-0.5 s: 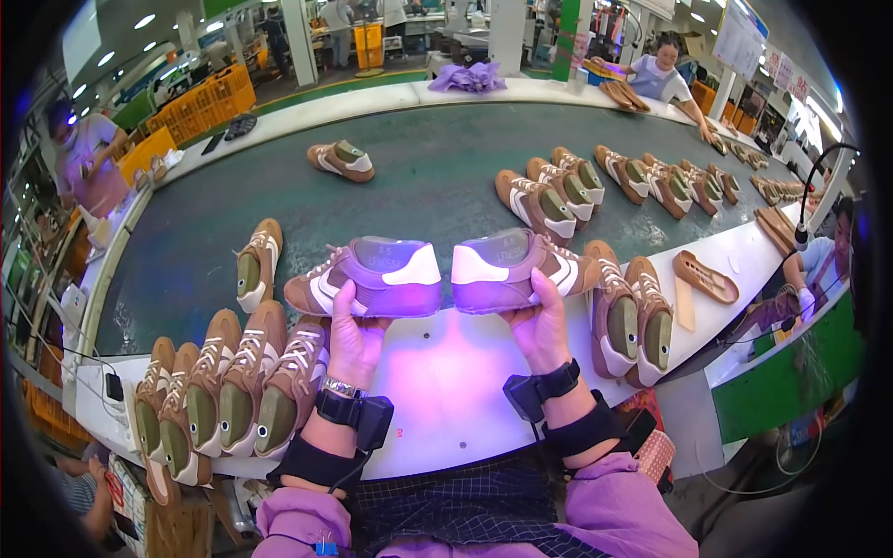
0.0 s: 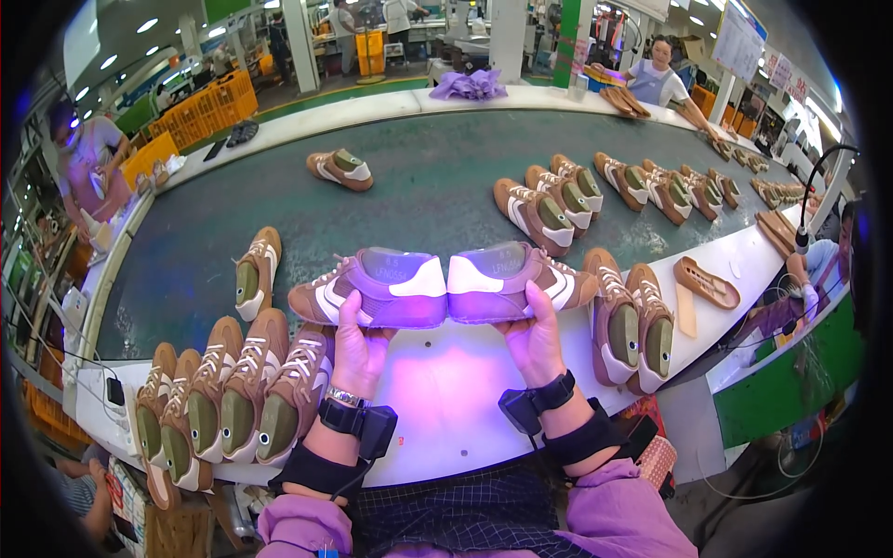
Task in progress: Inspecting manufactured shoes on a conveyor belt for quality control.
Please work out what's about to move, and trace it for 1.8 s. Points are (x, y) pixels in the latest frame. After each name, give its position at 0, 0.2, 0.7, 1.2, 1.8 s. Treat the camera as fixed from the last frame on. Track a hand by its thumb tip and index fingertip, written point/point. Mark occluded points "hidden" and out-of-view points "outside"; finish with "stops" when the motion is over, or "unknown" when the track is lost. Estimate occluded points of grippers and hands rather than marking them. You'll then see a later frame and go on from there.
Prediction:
brown sneaker with white trim: (370, 292) (370, 289) (368, 292) (380, 297) (336, 259)
brown sneaker with white trim: (519, 285) (518, 285) (521, 286) (504, 297) (466, 320)
right hand: (535, 285)/(513, 274) (533, 284)/(513, 273) (531, 289)/(514, 274) (527, 298)/(501, 281) (500, 308)/(449, 313)

